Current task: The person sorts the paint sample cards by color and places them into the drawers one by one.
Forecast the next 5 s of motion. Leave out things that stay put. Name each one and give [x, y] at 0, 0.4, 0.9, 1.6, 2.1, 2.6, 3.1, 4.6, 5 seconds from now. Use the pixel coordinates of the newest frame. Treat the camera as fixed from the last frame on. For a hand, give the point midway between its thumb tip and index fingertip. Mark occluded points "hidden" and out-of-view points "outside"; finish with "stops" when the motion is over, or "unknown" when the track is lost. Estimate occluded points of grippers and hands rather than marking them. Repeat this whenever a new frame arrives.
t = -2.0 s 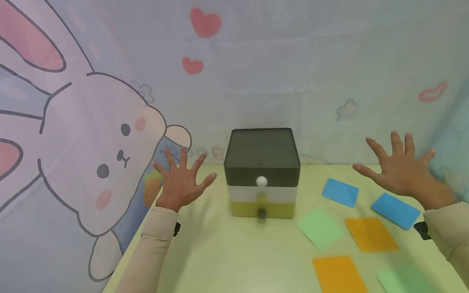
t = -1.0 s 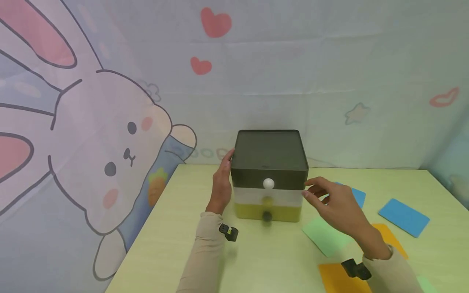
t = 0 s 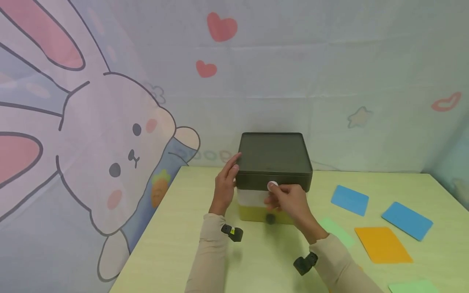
dark green drawer with white knob: [274, 181] [274, 193] [275, 207] stops
light green paint card: [336, 232] [336, 232] [336, 232] [336, 232] [323, 237] [323, 233] [334, 222] [289, 188] [272, 195]
right hand: [265, 188] [265, 203] [264, 218] [305, 243] [319, 236] [319, 235] [329, 225] [289, 194] [273, 199]

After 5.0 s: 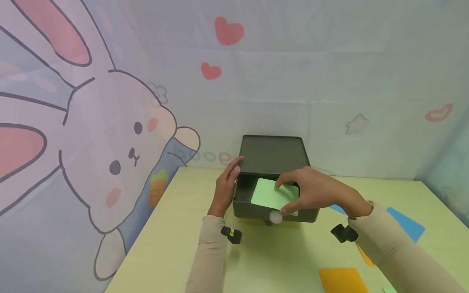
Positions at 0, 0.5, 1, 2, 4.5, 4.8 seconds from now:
light green paint card: [274, 195] [261, 191] stops
light green paint card: [388, 290] [388, 290] [388, 290] [388, 290] [400, 269] [396, 264]
right hand: [274, 199] [263, 191] [267, 186] [367, 238] [388, 268] [382, 261]

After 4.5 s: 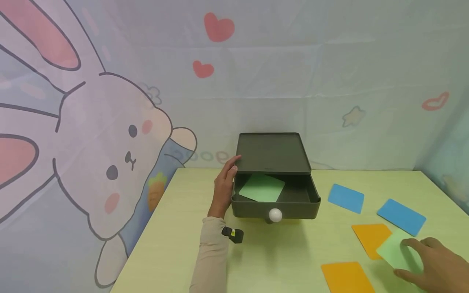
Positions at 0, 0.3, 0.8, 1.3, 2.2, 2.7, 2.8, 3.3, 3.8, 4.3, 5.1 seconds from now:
light green paint card: [402, 253] [397, 249] [385, 230] [363, 206] [313, 192] [293, 193] [290, 192] [285, 191] [281, 187] stops
right hand: [389, 254] [382, 247] [369, 226] [347, 206] [301, 196] [284, 196] [281, 195] [277, 190] [276, 189] [270, 207] [266, 203]

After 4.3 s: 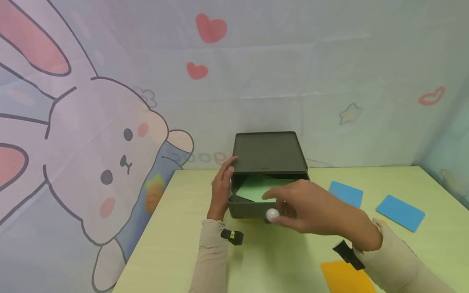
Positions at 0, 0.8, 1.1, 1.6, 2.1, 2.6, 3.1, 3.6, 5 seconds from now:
dark green drawer with white knob: [272, 206] [271, 199] [270, 191] [270, 180] stops
white drawer with yellow knob: hidden hidden [256, 200] [256, 200] [256, 200] [267, 199] [268, 205] [269, 220] [268, 224]
right hand: [265, 208] [262, 205] [265, 197] [263, 185] [261, 194] [264, 201] [265, 208] [267, 225] [329, 280]

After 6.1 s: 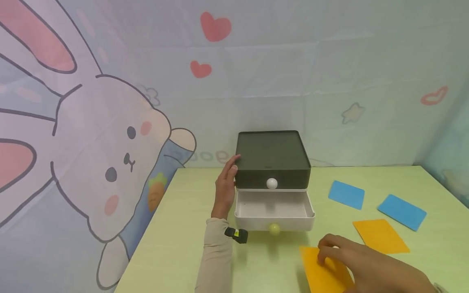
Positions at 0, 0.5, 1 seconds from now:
orange paint card: [327, 271] [302, 233] [286, 212]
right hand: [317, 274] [296, 238] [281, 215]

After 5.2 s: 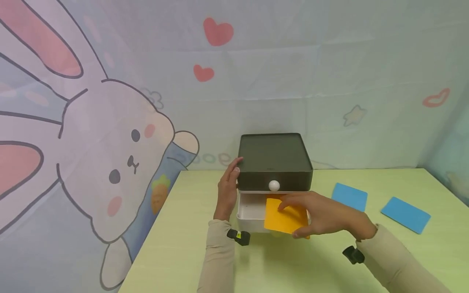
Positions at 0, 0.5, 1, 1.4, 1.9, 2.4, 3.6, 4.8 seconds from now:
white drawer with yellow knob: [261, 222] [261, 222] [261, 222] [261, 222] [274, 225] [275, 208] [272, 203] [272, 203]
olive yellow drawer with dark knob: hidden hidden hidden hidden hidden [266, 218] [270, 219] [274, 236]
orange paint card: [287, 217] [282, 209] [282, 207] [282, 207] [282, 207] [282, 207] hidden hidden
right hand: [281, 220] [280, 213] [276, 217] [273, 228] [269, 229] [269, 211] [263, 221] [266, 247]

